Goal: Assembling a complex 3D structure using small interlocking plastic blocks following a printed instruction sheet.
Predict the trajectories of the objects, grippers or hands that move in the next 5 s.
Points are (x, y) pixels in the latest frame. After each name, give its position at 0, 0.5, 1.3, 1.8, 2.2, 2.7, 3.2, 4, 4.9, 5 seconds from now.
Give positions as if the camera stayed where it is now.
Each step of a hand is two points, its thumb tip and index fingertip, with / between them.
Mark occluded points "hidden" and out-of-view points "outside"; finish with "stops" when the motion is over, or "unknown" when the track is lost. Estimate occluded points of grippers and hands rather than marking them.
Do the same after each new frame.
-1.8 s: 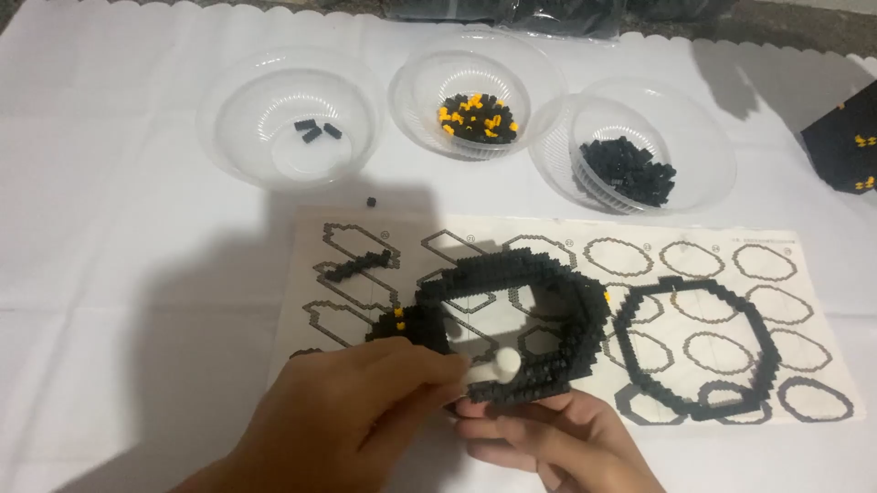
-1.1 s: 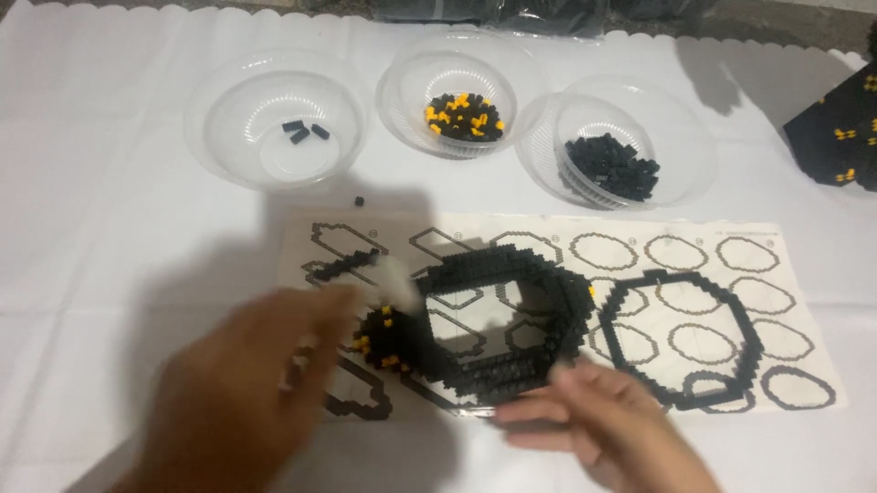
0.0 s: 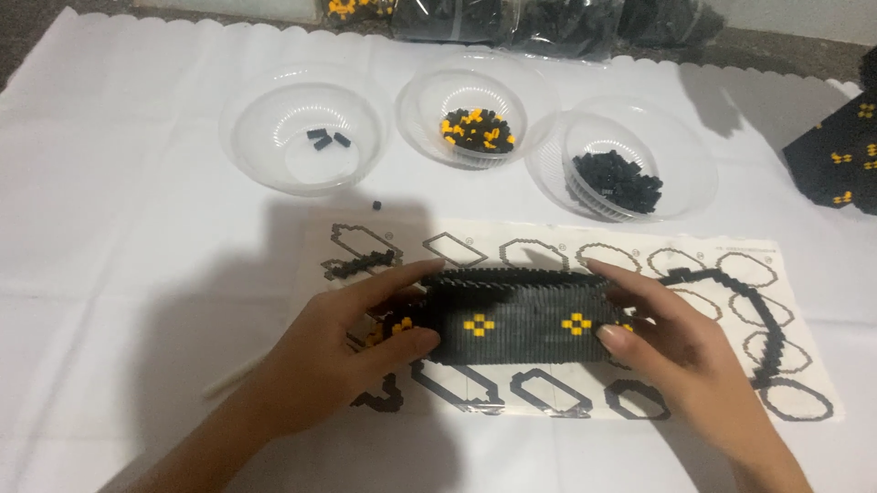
hollow black and yellow block assembly: (510, 318) (516, 322) (519, 325) (519, 327) (521, 325) (524, 326) (529, 324) (530, 326) (543, 329) (539, 327)
left hand: (428, 335)/(442, 265) (457, 378)/(458, 279) (463, 371)/(471, 297) (470, 370)/(471, 293) (476, 370)/(479, 296) (486, 367)/(484, 294) (486, 364)/(488, 292) (507, 400)/(498, 285) (525, 311)/(516, 305) (506, 307)/(506, 300)
right hand: (609, 331)/(591, 270) (605, 339)/(586, 276) (558, 394)/(557, 311) (563, 393)/(553, 296) (547, 337)/(538, 294) (548, 335)/(542, 290) (566, 325)/(568, 299) (568, 333)/(570, 300) (575, 337)/(574, 307) (578, 361)/(579, 277)

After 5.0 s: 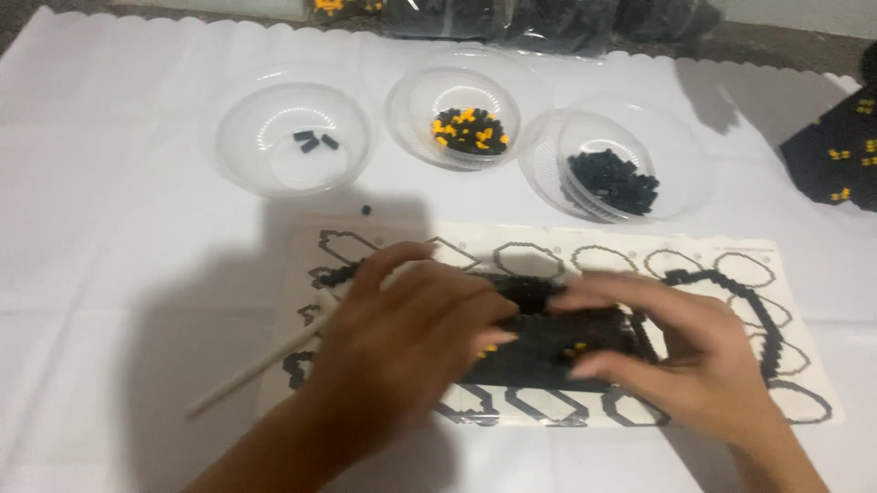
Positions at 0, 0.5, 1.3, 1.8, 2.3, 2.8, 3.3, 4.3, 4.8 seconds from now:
hollow black and yellow block assembly: (534, 340) (548, 349) (564, 396) (562, 393) (580, 401) (556, 384) (567, 394) (586, 410) (575, 414)
left hand: (500, 322)/(499, 315) (470, 302)/(474, 287) (462, 310)/(470, 280) (489, 301)/(501, 273) (530, 416)/(522, 314) (505, 374)/(515, 291) (518, 382)/(525, 310) (532, 404)/(526, 326) (534, 411)/(524, 318)
right hand: (576, 373)/(576, 286) (682, 442)/(610, 308) (747, 480)/(590, 281) (633, 483)/(642, 367) (630, 451)/(638, 364) (659, 446)/(643, 305) (655, 389)/(654, 357) (710, 429)/(651, 380) (666, 410)/(651, 363)

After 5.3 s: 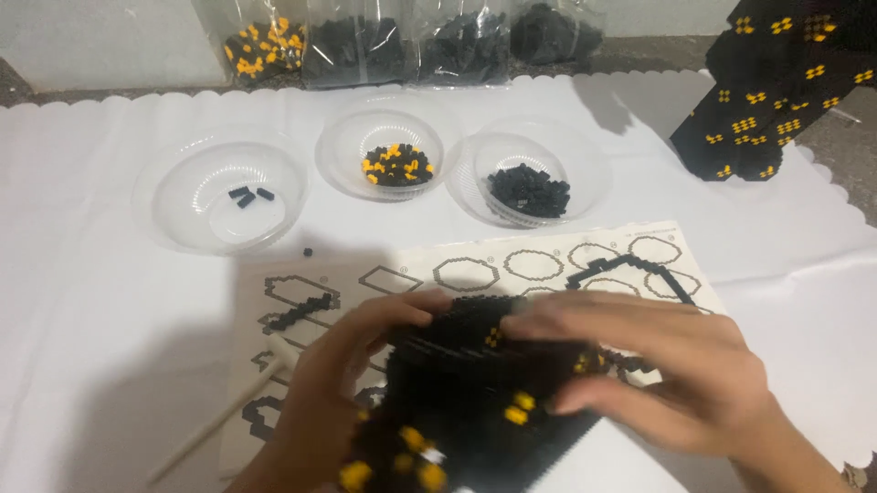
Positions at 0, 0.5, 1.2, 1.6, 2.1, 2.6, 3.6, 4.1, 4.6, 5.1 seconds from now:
hollow black and yellow block assembly: (480, 397) (467, 399) (460, 406) (433, 358) (440, 329) (435, 329) (457, 329) (459, 344) (460, 351) (462, 355)
left hand: (431, 403)/(421, 325) (374, 371)/(403, 311) (387, 381)/(400, 333) (380, 342)/(395, 295) (366, 307)/(379, 270) (384, 326)/(388, 271) (396, 387)/(382, 252) (385, 401)/(399, 273) (393, 406)/(410, 282) (398, 402)/(417, 287)
right hand: (562, 400)/(552, 307) (597, 385)/(580, 332) (595, 435)/(571, 353) (545, 400)/(521, 378) (509, 385)/(498, 372) (508, 364)/(502, 353) (511, 390)/(532, 271) (514, 412)/(528, 282) (515, 316)/(489, 251) (505, 313)/(477, 273)

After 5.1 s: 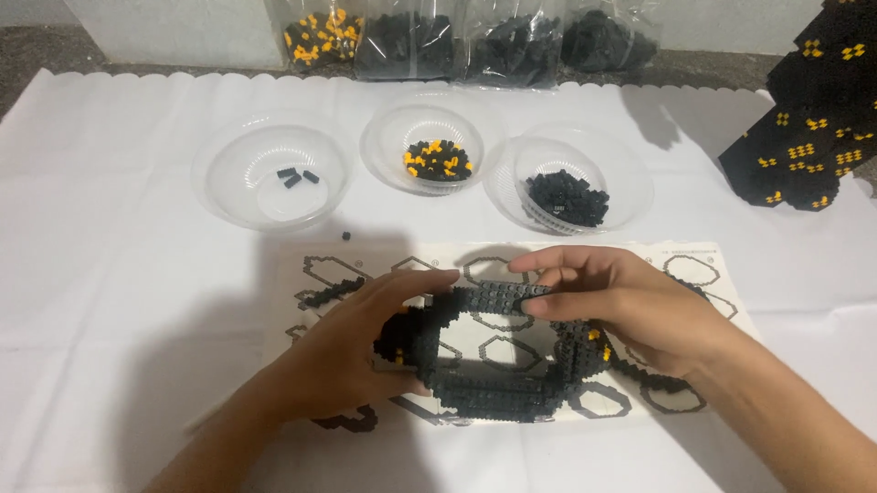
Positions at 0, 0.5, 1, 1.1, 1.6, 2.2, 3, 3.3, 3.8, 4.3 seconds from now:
left hand: (424, 388)/(454, 279) (423, 393)/(453, 277) (430, 394)/(444, 273) (431, 399)/(445, 275) (432, 396)/(444, 276) (434, 397)/(446, 276) (440, 401)/(453, 279) stops
right hand: (537, 314)/(512, 272) (532, 306)/(502, 261) (528, 273)/(499, 269) (530, 277)/(500, 271) (537, 282)/(511, 270) (516, 279)/(487, 280) (534, 267)/(511, 277) (529, 284)/(506, 287) (530, 280)/(502, 284) (525, 283)/(515, 288)

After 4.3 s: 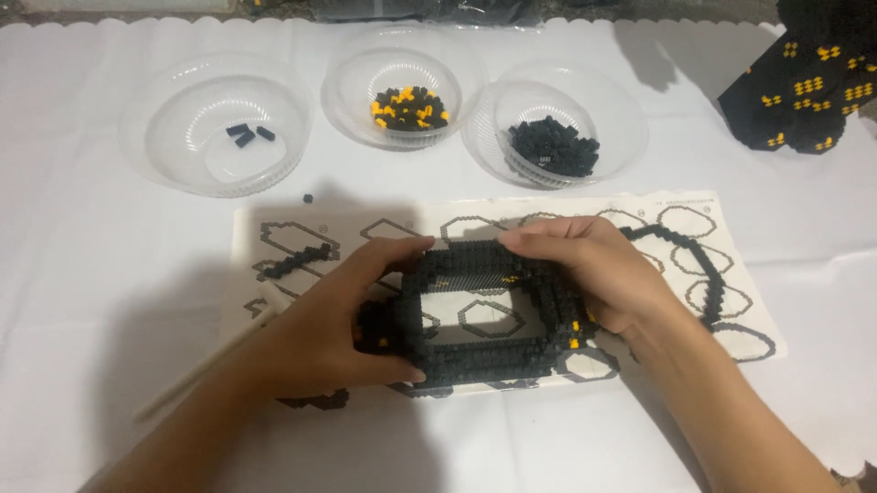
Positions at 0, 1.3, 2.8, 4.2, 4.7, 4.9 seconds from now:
hollow black and yellow block assembly: (473, 314) (476, 317) (456, 323) (515, 390) (522, 364) (447, 306)
thin black block ring: (652, 285) (652, 285) (652, 285) (781, 230) (679, 173) (660, 193)
left hand: (417, 377)/(428, 242) (417, 380)/(430, 247) (359, 259)/(360, 241) (448, 463)/(469, 320) (474, 406)/(467, 331) (397, 369)/(400, 246)
right hand: (505, 241)/(494, 247) (466, 242)/(462, 257) (690, 239)/(695, 227) (856, 188)/(832, 161) (734, 154)/(727, 112) (715, 172)/(704, 136)

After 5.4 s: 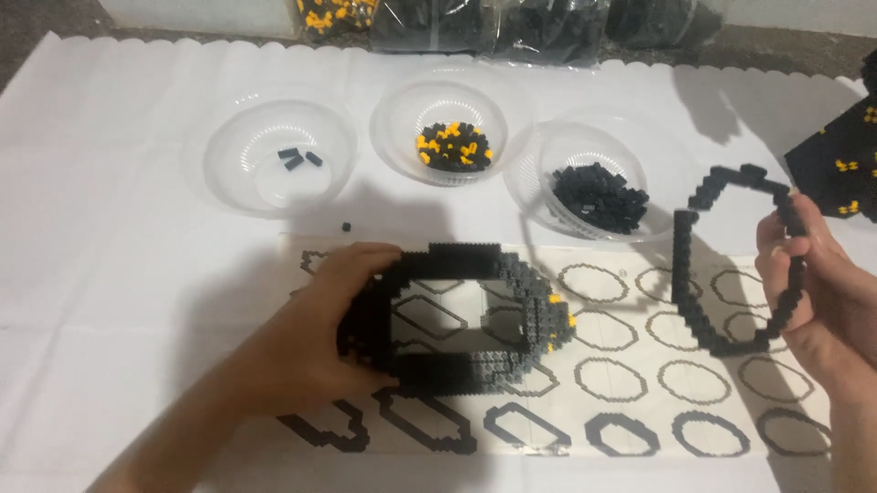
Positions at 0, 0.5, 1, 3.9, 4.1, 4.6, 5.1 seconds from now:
hollow black and yellow block assembly: (455, 318) (399, 234) (362, 193) (394, 216) stops
thin black block ring: (739, 260) (761, 243) (777, 236) (806, 259) (802, 260) (805, 259) (811, 258)
left hand: (388, 380)/(394, 253) (343, 309)/(318, 197) (334, 290)/(287, 172) (364, 308)/(331, 192) (365, 308)/(329, 191) (361, 314)/(333, 195) (363, 314)/(335, 203)
right hand: (799, 246)/(793, 198) (814, 234)/(809, 195) (832, 235)/(830, 189) (823, 222)/(823, 197) (839, 228)/(831, 202) (826, 228)/(821, 197) (810, 237)/(827, 192)

